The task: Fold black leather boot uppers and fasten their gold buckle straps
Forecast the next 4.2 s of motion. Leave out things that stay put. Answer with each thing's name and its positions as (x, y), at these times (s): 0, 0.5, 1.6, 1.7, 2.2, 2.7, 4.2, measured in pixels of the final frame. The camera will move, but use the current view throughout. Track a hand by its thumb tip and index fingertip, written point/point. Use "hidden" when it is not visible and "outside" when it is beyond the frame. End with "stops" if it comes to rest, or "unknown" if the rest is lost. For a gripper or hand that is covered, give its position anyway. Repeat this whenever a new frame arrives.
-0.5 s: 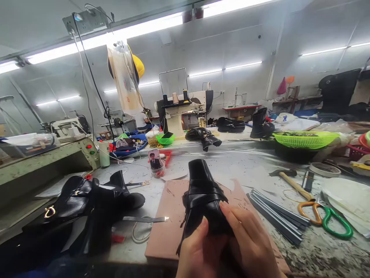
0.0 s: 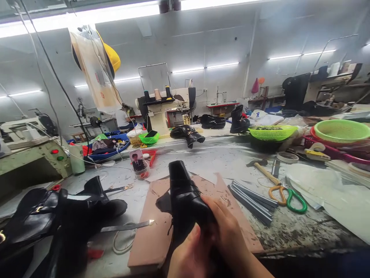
black leather boot upper with buckle strap: (187, 202) hidden (187, 222) stops
black adhesive reinforcing strip: hidden hidden (200, 242) (198, 240) (199, 238) (201, 263) (235, 251)
right hand: (211, 216)/(201, 197) (225, 202)/(218, 195) (204, 239)/(202, 245) (204, 241)/(201, 248) (243, 231)/(250, 247) (286, 229)/(293, 244) outside

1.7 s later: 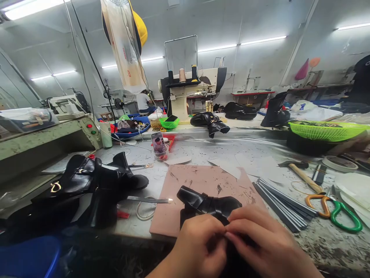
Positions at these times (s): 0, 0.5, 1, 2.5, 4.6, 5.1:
black leather boot upper with buckle strap: (216, 207) (216, 207) (216, 207) (216, 207) (214, 220) (220, 216)
black adhesive reinforcing strip: (225, 226) (227, 224) (227, 248) (266, 247) hidden hidden
left hand: (224, 238)/(234, 243) (209, 216)/(204, 219) (217, 244)/(217, 242) (264, 263)/(262, 268) (184, 194)/(186, 207) (185, 192)/(189, 202)
right hand: (235, 229)/(230, 235) (289, 232)/(295, 250) (366, 247)/outside outside (228, 233)/(224, 219) (229, 229)/(224, 216)

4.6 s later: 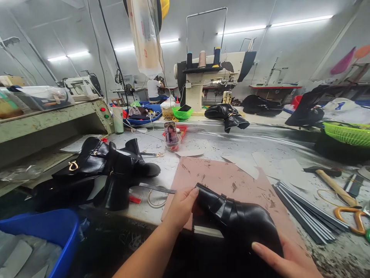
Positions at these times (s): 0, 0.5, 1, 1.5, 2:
left hand: (203, 188)/(203, 201) (205, 186)/(206, 196) (223, 199)/(220, 202) (240, 214)/(231, 207) (253, 228)/(245, 210)
right hand: (252, 235)/(243, 219) (253, 231)/(243, 215) (254, 232)/(241, 212) (255, 231)/(241, 210) (257, 232)/(244, 228)

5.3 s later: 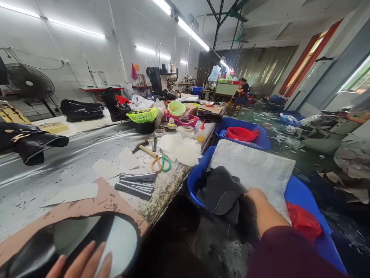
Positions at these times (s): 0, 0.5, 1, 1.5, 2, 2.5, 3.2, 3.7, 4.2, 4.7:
black fabric boot lining: hidden (247, 210) (218, 189) (161, 218) (174, 235) (114, 250) outside outside outside hidden

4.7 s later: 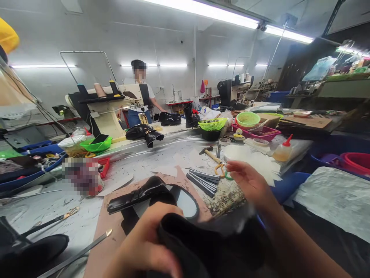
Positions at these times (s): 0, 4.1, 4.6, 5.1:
black leather boot upper with buckle strap: (147, 198) (144, 233) (128, 221) (143, 243)
right hand: (232, 173)/(227, 165) (154, 216)/(153, 213) (175, 213)/(164, 194) (162, 251)/(156, 259)

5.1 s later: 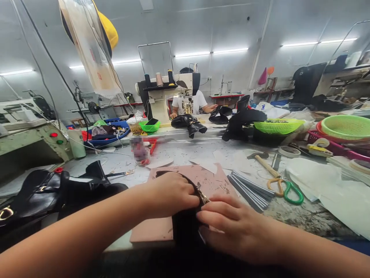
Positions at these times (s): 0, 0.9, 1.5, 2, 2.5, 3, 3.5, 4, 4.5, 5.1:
black leather boot upper with buckle strap: (188, 216) (189, 214) (191, 204) (187, 199) (188, 200) (184, 206) (184, 219) (189, 226) (190, 224) (190, 218)
black fabric boot lining: hidden (191, 185) (186, 175) (186, 163) (182, 162) (180, 169) (181, 173) (185, 179) (188, 174) (194, 185)
left hand: (188, 200)/(187, 207) (182, 207)/(178, 197) (185, 200)/(195, 196) (189, 192)/(191, 182) (189, 185)/(187, 185) (174, 211)/(174, 211) (173, 216)/(174, 222) (179, 224)/(191, 232) (177, 210)/(178, 220) (175, 219)/(175, 226)
right hand: (210, 233)/(203, 237) (212, 221)/(211, 233) (214, 204)/(220, 212) (212, 183)/(220, 192) (207, 182)/(216, 190) (197, 193)/(206, 200) (190, 202)/(203, 210) (200, 211)/(210, 215) (201, 203)/(209, 211) (201, 213)/(208, 212)

